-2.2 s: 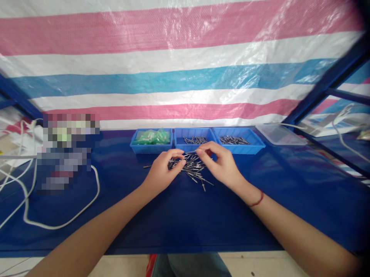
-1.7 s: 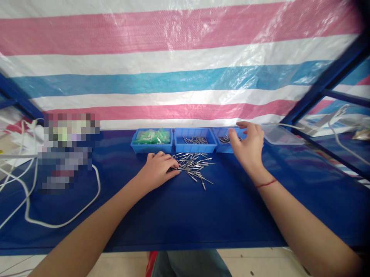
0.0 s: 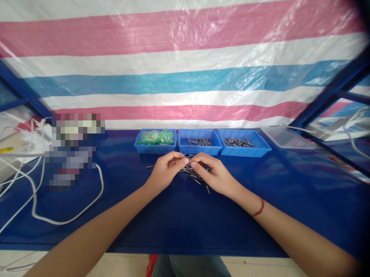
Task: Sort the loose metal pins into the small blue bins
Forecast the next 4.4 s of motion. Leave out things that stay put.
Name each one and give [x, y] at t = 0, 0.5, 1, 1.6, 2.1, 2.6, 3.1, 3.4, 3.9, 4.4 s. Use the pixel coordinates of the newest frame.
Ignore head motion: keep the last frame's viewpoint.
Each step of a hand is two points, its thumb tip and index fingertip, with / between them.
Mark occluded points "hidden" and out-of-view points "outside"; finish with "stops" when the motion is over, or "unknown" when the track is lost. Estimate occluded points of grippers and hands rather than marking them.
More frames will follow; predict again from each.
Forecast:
metal pin: hidden hidden hidden hidden hidden [191, 162] [191, 163] [192, 160] [192, 158] [232, 138]
left hand: [189, 161]/[187, 161] [188, 162]/[187, 160] [188, 163]/[189, 161] [182, 171]/[179, 170] [185, 167]/[183, 168] [191, 166]/[192, 166] [193, 169]/[193, 170] [190, 165]/[189, 166] [187, 164]/[186, 161] [167, 166]/[165, 160]
right hand: [193, 165]/[190, 168] [193, 164]/[191, 166] [194, 163]/[194, 163] [239, 134]/[240, 129] [201, 159]/[198, 156] [195, 163]/[194, 166] [194, 163]/[195, 166] [194, 162]/[193, 163] [198, 160]/[196, 161] [234, 137]/[232, 137]

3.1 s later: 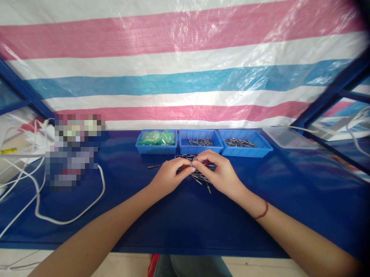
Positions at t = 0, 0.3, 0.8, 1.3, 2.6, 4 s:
metal pin: [193, 163] [193, 160] [193, 158] [233, 139] hidden hidden
left hand: [195, 169]/[194, 170] [191, 165]/[190, 166] [188, 164]/[187, 161] [168, 167]/[166, 160] [189, 182]/[180, 156] [191, 170]/[193, 163]
right hand: [195, 163]/[197, 166] [195, 162]/[194, 163] [200, 160]/[198, 162] [235, 137]/[233, 138] [207, 180]/[207, 158] [205, 159]/[201, 160]

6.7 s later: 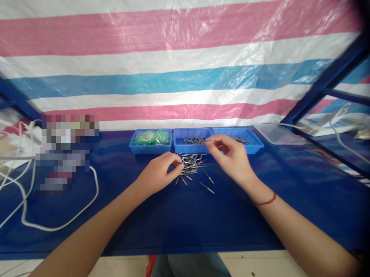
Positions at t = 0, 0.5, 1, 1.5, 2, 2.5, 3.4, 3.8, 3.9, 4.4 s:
metal pin: hidden hidden [183, 162] [186, 163] [187, 160] [204, 140] hidden hidden hidden hidden
metal pin: [208, 188] [208, 188] [208, 188] [208, 188] [208, 188] [208, 188] [206, 174] [206, 175] [206, 174] [207, 166]
left hand: [182, 167]/[181, 167] [176, 181]/[171, 183] [181, 164]/[179, 168] [185, 167]/[184, 169] [184, 165]/[182, 166] [184, 167]/[183, 163] [171, 165]/[174, 162] [172, 164]/[172, 168] [172, 164]/[172, 167] [169, 162]/[173, 163]
right hand: [208, 144]/[206, 143] [222, 139]/[220, 135] [189, 163]/[188, 164] [188, 162]/[190, 166] [189, 163]/[189, 165] [211, 145]/[207, 147] [212, 176]/[210, 178] [213, 176]/[209, 177] [212, 175]/[209, 176] [209, 168]/[206, 169]

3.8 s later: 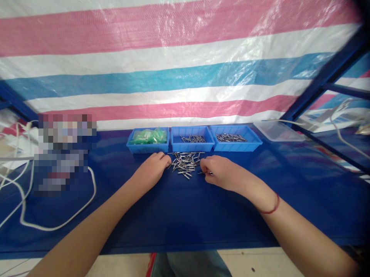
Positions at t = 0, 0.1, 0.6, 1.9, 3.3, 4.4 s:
metal pin: [203, 173] [204, 173] [204, 165] [186, 159] [218, 128] hidden
left hand: [169, 163]/[169, 167] [169, 163]/[170, 166] [167, 161]/[171, 161] [184, 165]/[188, 166] [180, 165]/[181, 164] [180, 162]/[180, 160]
right hand: [210, 174]/[207, 175] [210, 173]/[206, 174] [206, 166]/[204, 168] [187, 160]/[188, 164] [222, 133]/[220, 135] [185, 165]/[184, 168]

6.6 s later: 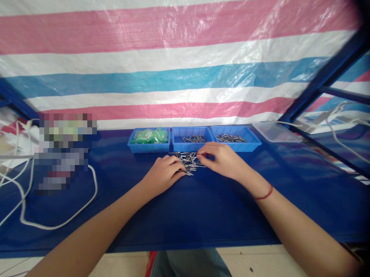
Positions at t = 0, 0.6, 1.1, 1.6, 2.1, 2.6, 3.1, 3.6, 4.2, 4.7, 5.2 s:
metal pin: hidden [183, 162] [184, 161] [184, 161] [183, 157] [211, 131] hidden hidden hidden hidden hidden
metal pin: hidden hidden hidden hidden hidden hidden hidden [183, 167] [181, 160] stops
left hand: [185, 174]/[185, 173] [183, 164]/[182, 165] [184, 163]/[186, 164] [187, 167]/[185, 170] [181, 161]/[181, 161] [183, 171]/[184, 164] [183, 171]/[185, 169] [182, 169]/[181, 169] [179, 159]/[177, 158] [181, 160]/[180, 160] [180, 161]/[181, 161]
right hand: [200, 156]/[198, 158] [185, 166]/[186, 167] [186, 162]/[185, 162] [186, 161]/[186, 163] [188, 159]/[186, 159] [218, 136]/[216, 139] [198, 157]/[196, 158] [185, 170]/[185, 173] [184, 163]/[183, 168] [182, 165]/[179, 167] [182, 165]/[181, 166]

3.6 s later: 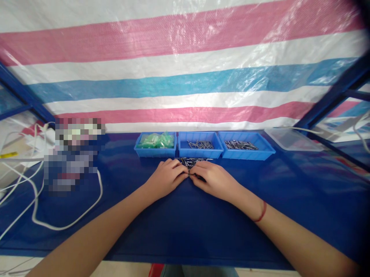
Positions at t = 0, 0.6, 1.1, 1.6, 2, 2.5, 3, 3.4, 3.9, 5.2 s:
metal pin: [189, 174] [187, 167] [188, 168] [188, 168] [192, 165] hidden hidden hidden hidden hidden
left hand: [188, 176]/[187, 175] [186, 165]/[184, 164] [187, 166]/[186, 167] [187, 168]/[188, 167] [185, 166]/[186, 167] [184, 174]/[188, 167] [184, 172]/[186, 173] [184, 169]/[188, 169] [183, 164]/[186, 164] [187, 169]/[189, 168]
right hand: [192, 177]/[191, 180] [191, 171]/[190, 175] [189, 172]/[185, 174] [189, 172]/[187, 173] [194, 167]/[192, 165] [234, 137]/[235, 135] [196, 173]/[195, 174] [194, 176]/[191, 175] [196, 166]/[195, 163] [195, 169]/[191, 170]

